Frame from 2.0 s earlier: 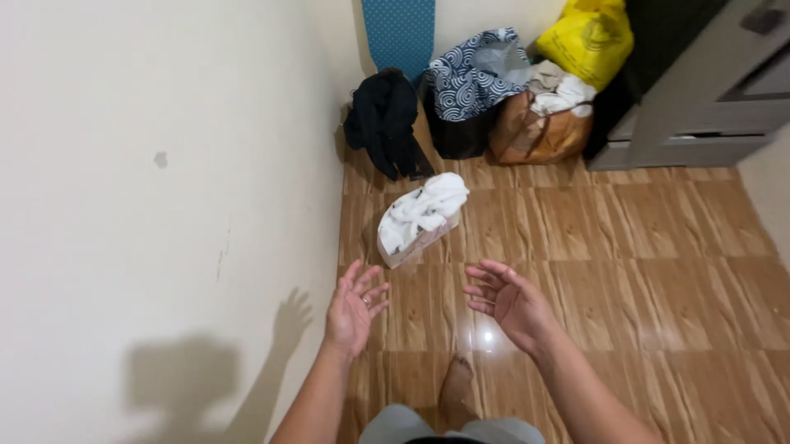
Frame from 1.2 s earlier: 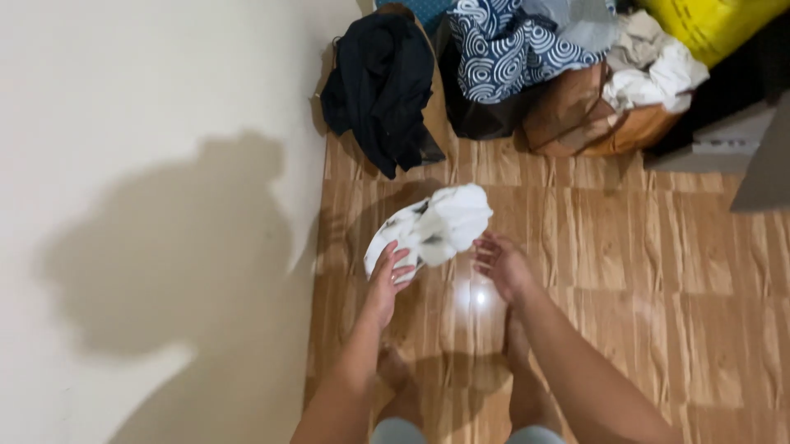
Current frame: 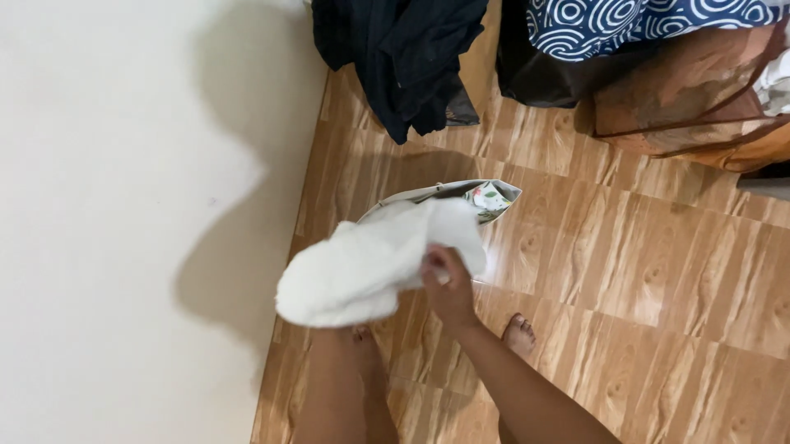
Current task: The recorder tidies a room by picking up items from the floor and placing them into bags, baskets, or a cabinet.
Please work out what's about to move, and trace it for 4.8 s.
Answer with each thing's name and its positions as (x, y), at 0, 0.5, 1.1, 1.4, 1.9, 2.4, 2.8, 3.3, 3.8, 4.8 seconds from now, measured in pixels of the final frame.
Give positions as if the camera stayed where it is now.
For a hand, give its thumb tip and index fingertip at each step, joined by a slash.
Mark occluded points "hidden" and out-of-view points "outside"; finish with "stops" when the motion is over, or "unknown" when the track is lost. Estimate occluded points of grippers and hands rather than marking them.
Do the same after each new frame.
white towel: (377, 261) (426, 262) (467, 235) (464, 232) (525, 219) (424, 300) (407, 257) (389, 248) (396, 249) (403, 242)
white and pink paper gift bag: (444, 201) (444, 201) (444, 201) (444, 201) (444, 201) (444, 201) (444, 201) (444, 201) (430, 231) (449, 200)
left hand: (416, 263)/(393, 223) (407, 262)/(395, 242) (410, 266)/(402, 255) (433, 272)/(433, 255) (466, 319)/(478, 315) (383, 246)/(396, 244) (392, 254)/(395, 253) (368, 284)/(363, 276) (365, 290)/(356, 274) (370, 223)/(373, 197)
right hand: (424, 268)/(427, 248) (467, 240)/(476, 213) (528, 238)/(554, 229) (535, 231)/(550, 218) (474, 273)/(467, 251) (445, 317)/(427, 287) (424, 230)/(424, 213) (431, 272)/(432, 248) (445, 267)/(467, 250) (438, 262)/(431, 250)

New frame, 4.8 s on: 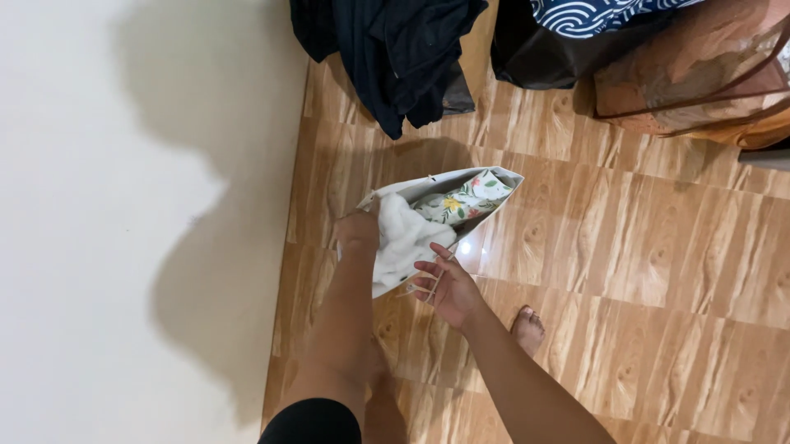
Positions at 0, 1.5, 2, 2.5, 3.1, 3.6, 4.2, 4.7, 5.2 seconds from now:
white towel: (402, 239) outside outside hidden outside outside outside outside outside
white and pink paper gift bag: (434, 222) outside hidden hidden hidden hidden outside outside outside
left hand: (365, 225)/(365, 198) outside outside outside outside outside outside outside outside
right hand: (440, 259)/(431, 246) (785, 424)/(779, 407) outside outside outside outside outside outside outside

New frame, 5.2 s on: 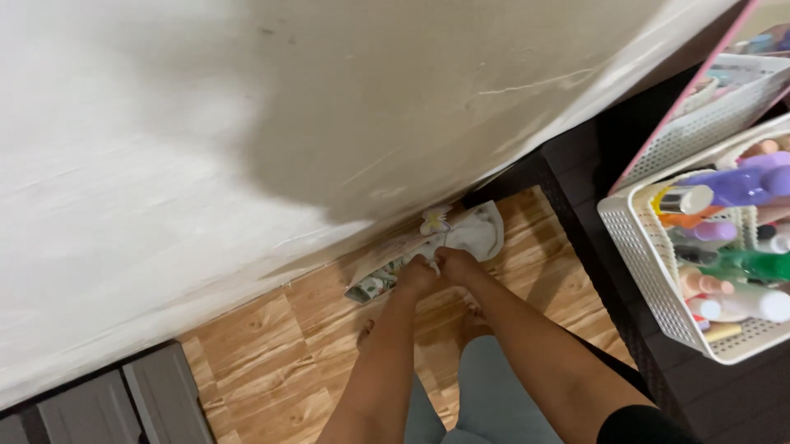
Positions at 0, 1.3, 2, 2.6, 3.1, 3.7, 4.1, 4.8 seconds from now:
white towel: (470, 239) (379, 229) stops
white and pink paper gift bag: (423, 254) (372, 230) stops
left hand: (429, 269)/(425, 266) outside outside outside outside outside outside outside
right hand: (439, 273)/(436, 266) outside outside outside outside outside outside outside

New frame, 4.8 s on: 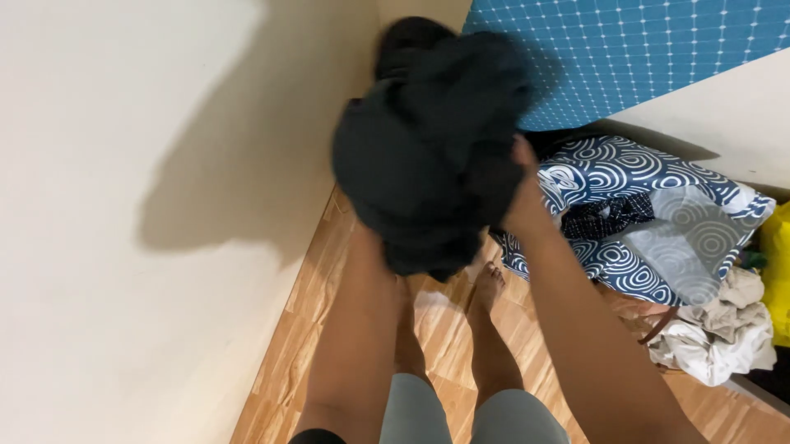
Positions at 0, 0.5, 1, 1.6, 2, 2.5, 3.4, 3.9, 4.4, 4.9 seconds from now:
black garment: (430, 148) (467, 201) (475, 195) (469, 193) (467, 195) (466, 228) outside outside outside outside
brown paper bag: (476, 193) (473, 194) (454, 200) (453, 189) (456, 193) (447, 223) (553, 416) outside outside outside
left hand: (434, 226)/(401, 184) (417, 214)/(401, 188) (466, 224)/(453, 186) (458, 220)/(442, 189) (390, 195)/(377, 189) (444, 260)/(441, 263) outside outside outside outside
right hand: (473, 185)/(487, 145) (485, 220)/(489, 195) (509, 217)/(535, 192) (504, 210)/(509, 212) (467, 232)/(464, 236) (502, 249)/(503, 255) outside outside outside outside

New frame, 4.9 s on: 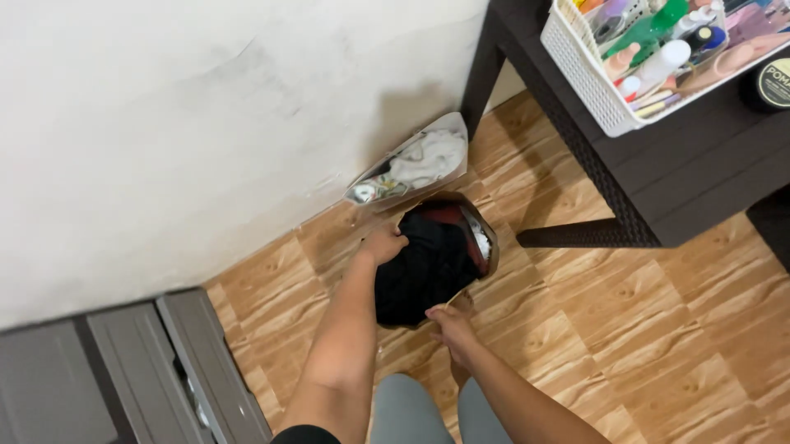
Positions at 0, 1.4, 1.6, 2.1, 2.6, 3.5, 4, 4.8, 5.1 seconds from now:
black garment: (420, 269) (393, 239) (393, 239) (393, 239) (393, 239) hidden hidden hidden hidden
brown paper bag: (434, 259) (402, 240) (402, 240) (402, 240) (402, 240) hidden hidden hidden hidden
gray cabinet door with handle: (49, 388) (49, 388) (49, 388) (49, 388) (49, 388) (49, 388) hidden hidden outside
left hand: (404, 240)/(397, 235) (389, 248)/(383, 234) (336, 286)/(335, 272) outside outside outside outside outside outside
right hand: (433, 310)/(427, 312) (410, 264)/(411, 251) (348, 274)/(341, 270) outside outside outside outside outside outside

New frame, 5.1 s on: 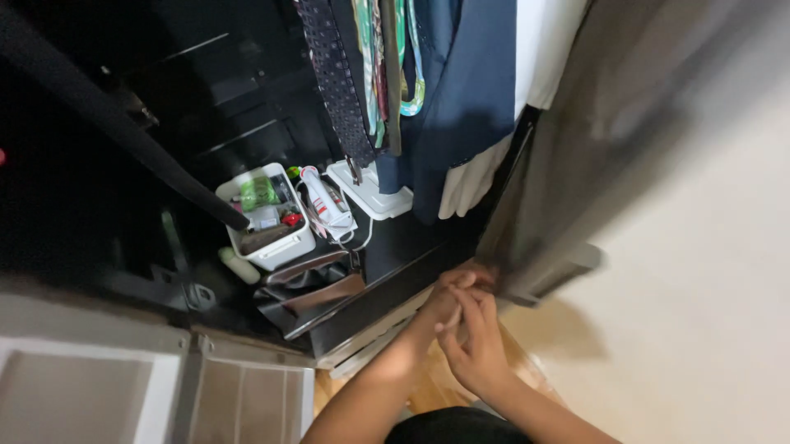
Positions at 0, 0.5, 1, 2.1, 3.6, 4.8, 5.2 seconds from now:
gray cabinet door with handle: (580, 185) (653, 228) (653, 228) hidden hidden hidden hidden
white plastic lid: (370, 191) (370, 191) (370, 191) (370, 191) (407, 208) (313, 211) (313, 211)
brown leather handbag: (311, 291) (311, 291) (311, 291) (353, 309) (336, 300) (368, 306) (372, 303)
left hand: (474, 274)/(485, 269) (457, 270)/(460, 260) (419, 244)/(429, 240) (371, 281)/(371, 279) (375, 260)/(376, 253) (332, 261)/(320, 245) (351, 307)/(342, 295)
right hand: (446, 324)/(456, 287) (474, 285)/(477, 266) (503, 200)/(538, 172) (384, 274)/(382, 260) (423, 253)/(424, 224) (388, 281)/(387, 266) (401, 313)/(386, 292)

